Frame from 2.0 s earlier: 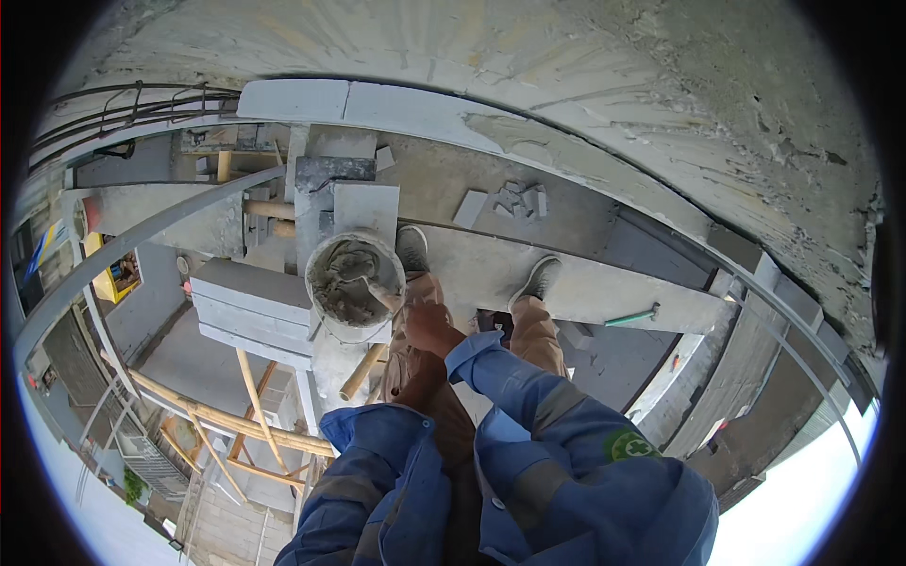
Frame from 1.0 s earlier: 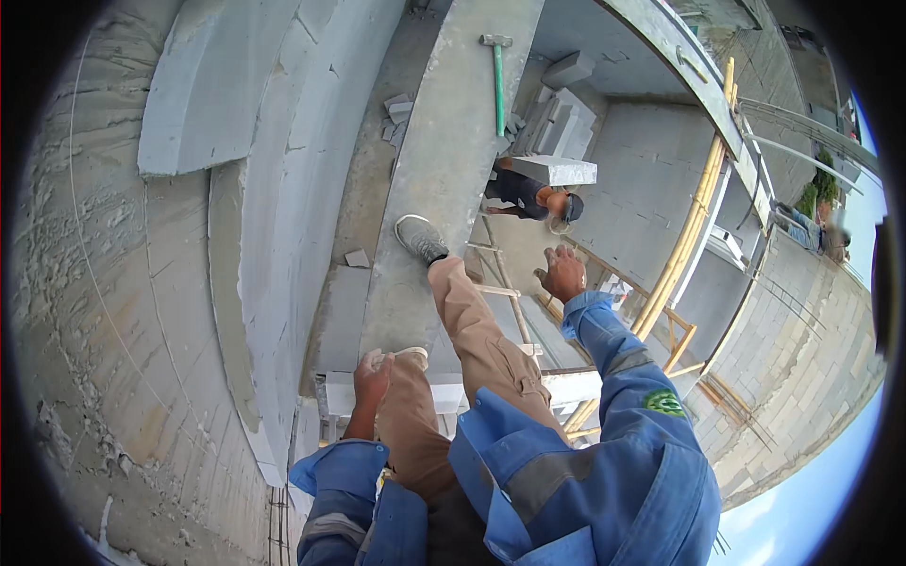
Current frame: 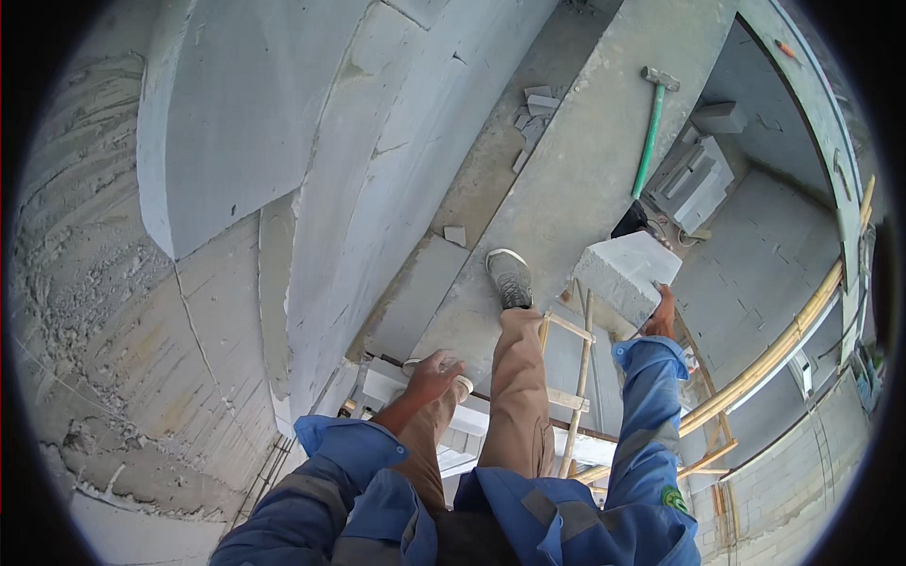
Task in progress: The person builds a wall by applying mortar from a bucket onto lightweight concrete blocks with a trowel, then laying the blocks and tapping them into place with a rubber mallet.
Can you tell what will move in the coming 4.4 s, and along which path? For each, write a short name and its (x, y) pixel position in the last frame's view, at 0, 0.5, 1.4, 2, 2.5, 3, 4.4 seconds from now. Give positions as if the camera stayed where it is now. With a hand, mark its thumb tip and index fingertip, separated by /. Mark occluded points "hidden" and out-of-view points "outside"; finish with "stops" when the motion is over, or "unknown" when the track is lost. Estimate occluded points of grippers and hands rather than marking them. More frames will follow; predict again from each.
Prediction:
light grey concrete block: (626, 280) (608, 417) (281, 439) (217, 359) (224, 357) (225, 352) (218, 333)
left hand: (462, 365)/(450, 354) (455, 426)/(435, 378) (298, 459)/(259, 438) (258, 414)/(214, 396) (257, 404)/(213, 383) stops
right hand: (658, 283)/(647, 279) (621, 531)/(683, 471) (312, 423)/(239, 386) (226, 291)/(178, 295) (240, 273)/(182, 289) (243, 265)/(186, 278) (228, 197)/(163, 197)

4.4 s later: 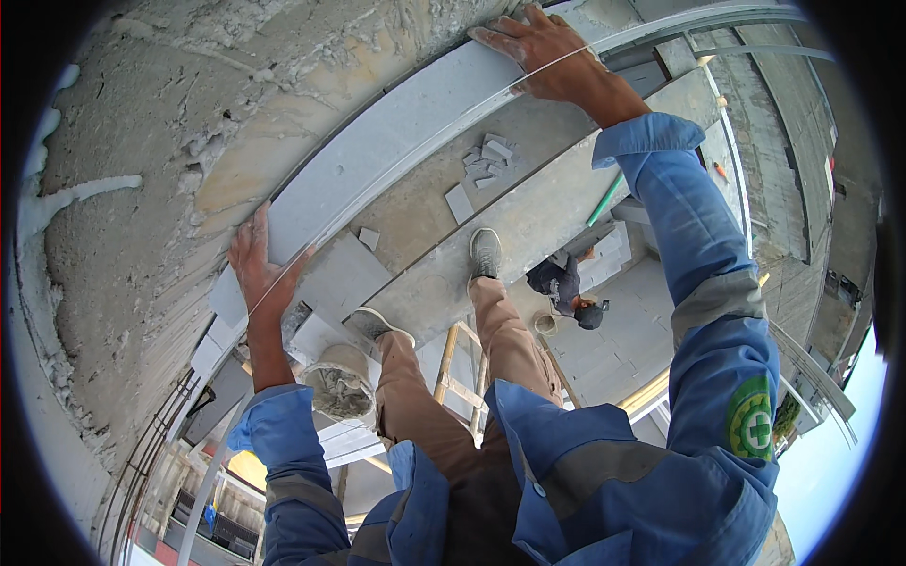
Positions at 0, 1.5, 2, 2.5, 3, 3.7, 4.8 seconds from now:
green-handled rubber mallet: (607, 197) (607, 197) (607, 197) (607, 197) (607, 197) (607, 197) (602, 248)
left hand: (309, 254)/(265, 204) (312, 251)/(268, 203) (311, 251)/(267, 205) (311, 250)/(267, 204) (309, 252)/(266, 205) (373, 183)/(325, 124) (389, 174)/(371, 103)
right hand: (518, 71)/(479, 24) (520, 78)/(482, 28) (524, 78)/(480, 31) (520, 78)/(482, 30) (516, 82)/(482, 25) (571, 247)/(584, 246) (599, 253)/(595, 261)

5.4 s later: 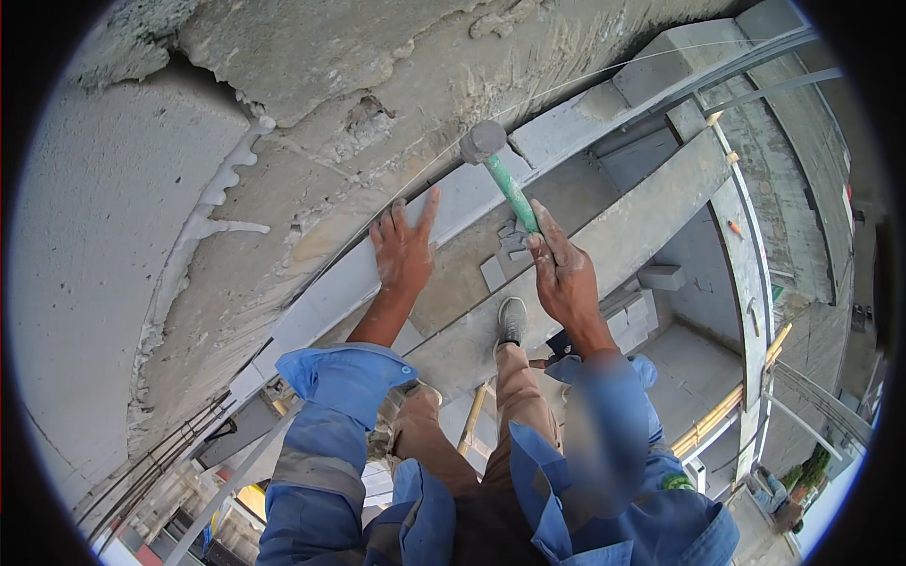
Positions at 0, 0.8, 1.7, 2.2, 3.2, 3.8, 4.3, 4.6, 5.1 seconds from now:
light grey concrete block: (382, 262) (378, 264) (379, 262) (377, 262) (372, 259) (382, 259) (378, 260) (385, 255) (384, 241)
green-handled rubber mallet: (512, 191) (525, 188) (529, 192) (515, 196) (502, 212) (507, 215) (513, 206) (520, 203) (537, 201)
left hand: (430, 246)/(434, 191) (432, 246)/(435, 190) (430, 245)/(435, 190) (431, 247)/(434, 191) (428, 246)/(433, 192) (426, 238)/(437, 190) (425, 228)/(435, 187) (461, 245)/(442, 210) (338, 339)/(310, 330)
right hand: (538, 242)/(540, 207) (547, 238)/(549, 207) (546, 232)/(551, 208) (535, 240)/(539, 212) (521, 255)/(526, 226) (523, 252)/(529, 228) (526, 246)/(530, 223) (529, 242)/(537, 218) (539, 233)/(549, 206)

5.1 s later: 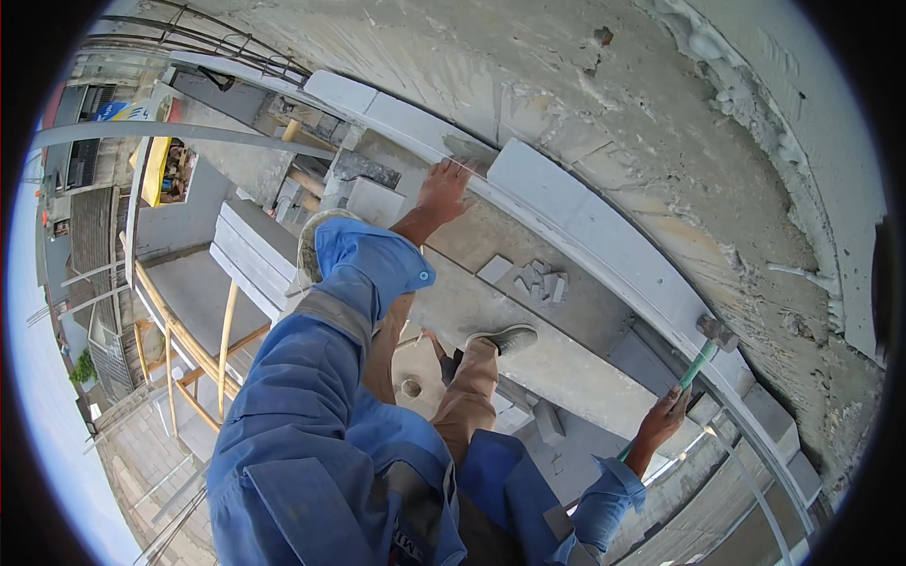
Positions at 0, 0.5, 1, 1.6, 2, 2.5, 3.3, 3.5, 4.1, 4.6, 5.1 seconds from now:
green-handled rubber mallet: (691, 374) (696, 375) (694, 371) (664, 331) (666, 336) (671, 351) (452, 304) (450, 298) (425, 270) (395, 235) (395, 235)
mortar bucket: (323, 243) (323, 243) (323, 243) (323, 243) (323, 243) (323, 243) (323, 243) (359, 267) (384, 266) (391, 257) (389, 260)
left hand: (476, 202)/(477, 165) (497, 191)/(509, 154) (495, 189)/(508, 155) (493, 180)/(505, 152) (493, 178)/(505, 151) (496, 183)/(508, 153) (333, 285)/(315, 275) (303, 261)/(295, 265) (314, 263)/(317, 270) (320, 252)/(322, 258) (320, 252)/(322, 254)
right hand: (678, 389)/(690, 383) (683, 389)/(686, 388) (679, 389)/(682, 391) (654, 365)/(662, 356) (655, 368)/(662, 359) (658, 379)/(657, 371) (473, 329)/(484, 322) (463, 333)/(472, 321) (370, 261)/(372, 248) (353, 299)/(364, 289) (341, 293)/(350, 291)

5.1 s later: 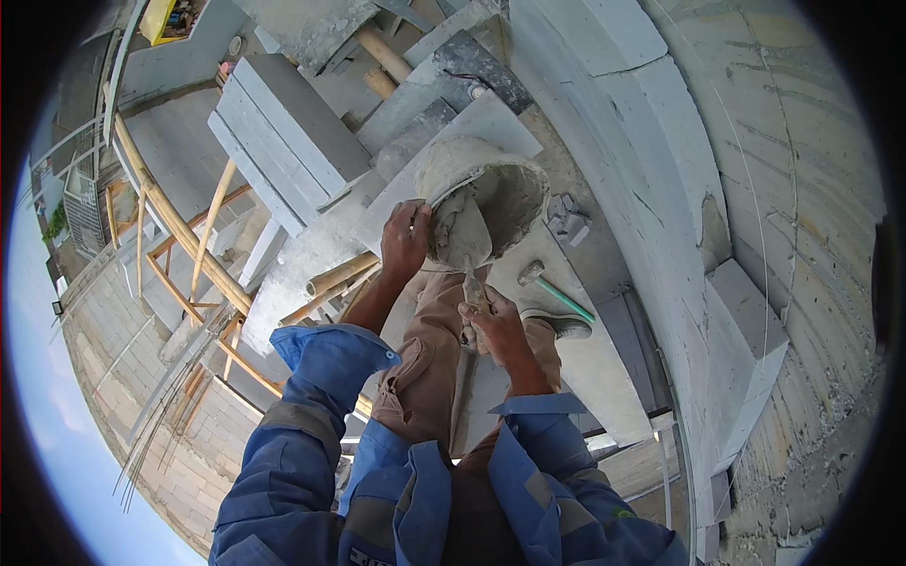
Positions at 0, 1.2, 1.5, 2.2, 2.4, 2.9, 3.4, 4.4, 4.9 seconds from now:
mortar bucket: (481, 207) (447, 202) stops
wooden-handled trowel: (469, 258) (650, 226) (678, 281) (636, 143) (599, 160) (626, 133) (613, 178) (669, 246) (613, 272)
left hand: (424, 210)/(422, 207) (383, 194)/(373, 198) (386, 191)/(371, 199) (389, 195)/(372, 202) (386, 195)/(371, 202) (388, 196)/(377, 204) (389, 195)/(377, 199) (389, 207)/(377, 204) (392, 208)/(374, 204)
right hand: (463, 308)/(466, 293) (615, 263)/(627, 253) (663, 288)/(645, 275) (620, 166)/(595, 159) (587, 186)/(565, 182) (595, 154)/(625, 156) (576, 194)/(577, 194) (658, 270)/(635, 257) (610, 291)/(584, 283)

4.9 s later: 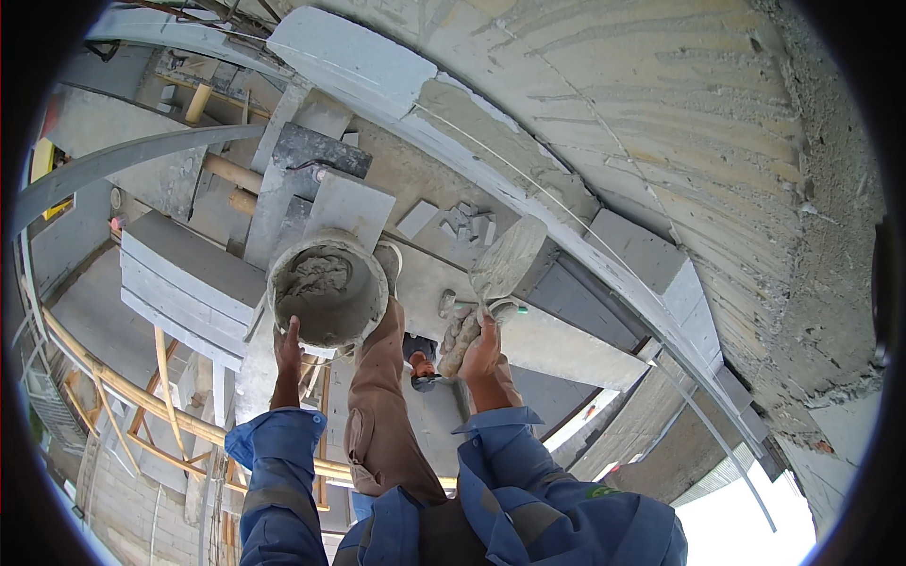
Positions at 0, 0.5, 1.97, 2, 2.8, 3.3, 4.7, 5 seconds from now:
wooden-handled trowel: (490, 287) (399, 160) (410, 308) (425, 307) (598, 324) (551, 300) (569, 303) (501, 321)
right hand: (497, 303)/(472, 307) (395, 190)/(373, 207) (429, 357)/(432, 332) (446, 359)/(448, 334) (602, 360)/(578, 346) (549, 342)/(539, 334) (560, 357)/(549, 348) (503, 368)/(505, 353)

